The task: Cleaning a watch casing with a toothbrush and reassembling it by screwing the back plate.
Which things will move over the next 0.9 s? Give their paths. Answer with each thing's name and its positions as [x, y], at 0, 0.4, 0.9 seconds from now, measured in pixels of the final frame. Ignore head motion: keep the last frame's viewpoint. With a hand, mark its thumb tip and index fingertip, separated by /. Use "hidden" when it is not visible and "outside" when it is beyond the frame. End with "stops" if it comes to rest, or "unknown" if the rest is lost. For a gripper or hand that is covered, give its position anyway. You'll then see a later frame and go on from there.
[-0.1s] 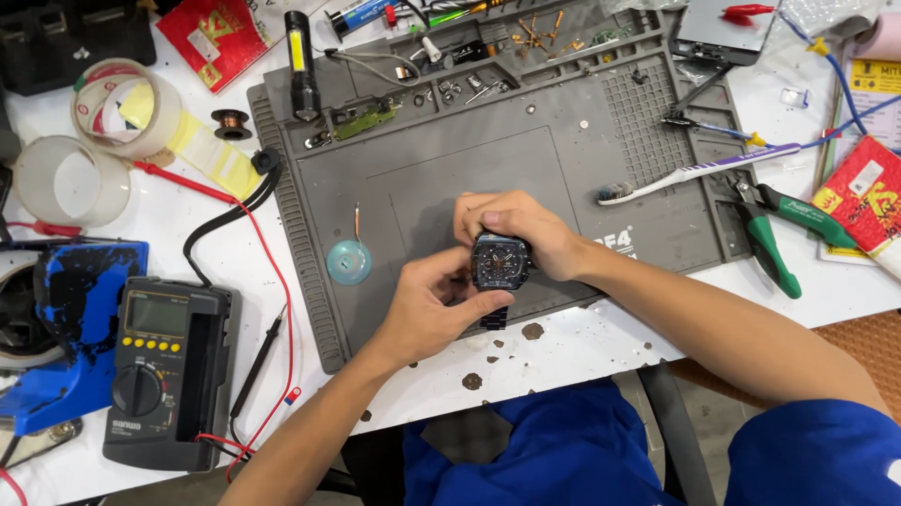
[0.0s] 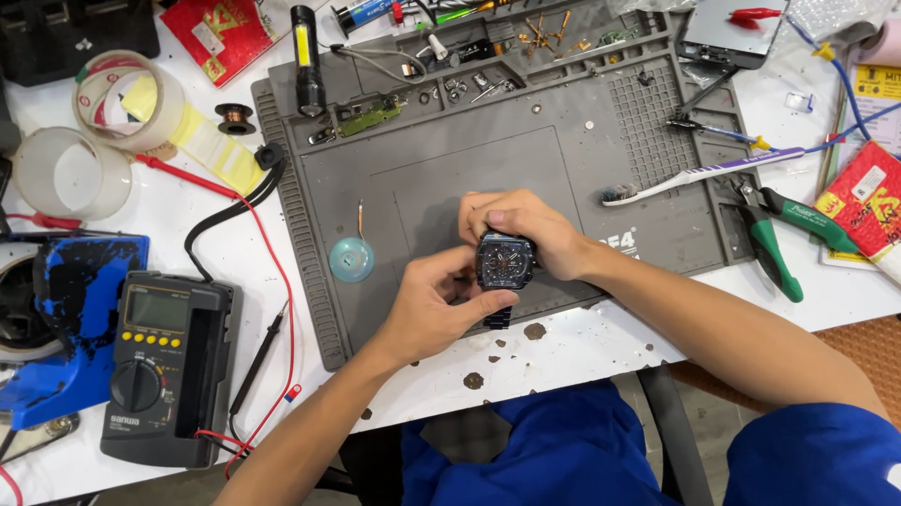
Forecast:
black wristwatch: [504, 266] [458, 238] [359, 210]
left hand: [511, 295]/[502, 278] [469, 269]/[448, 265] [367, 212]/[351, 201]
right hand: [490, 217]/[503, 254] [534, 159]/[490, 156] [835, 61]/[814, 57]

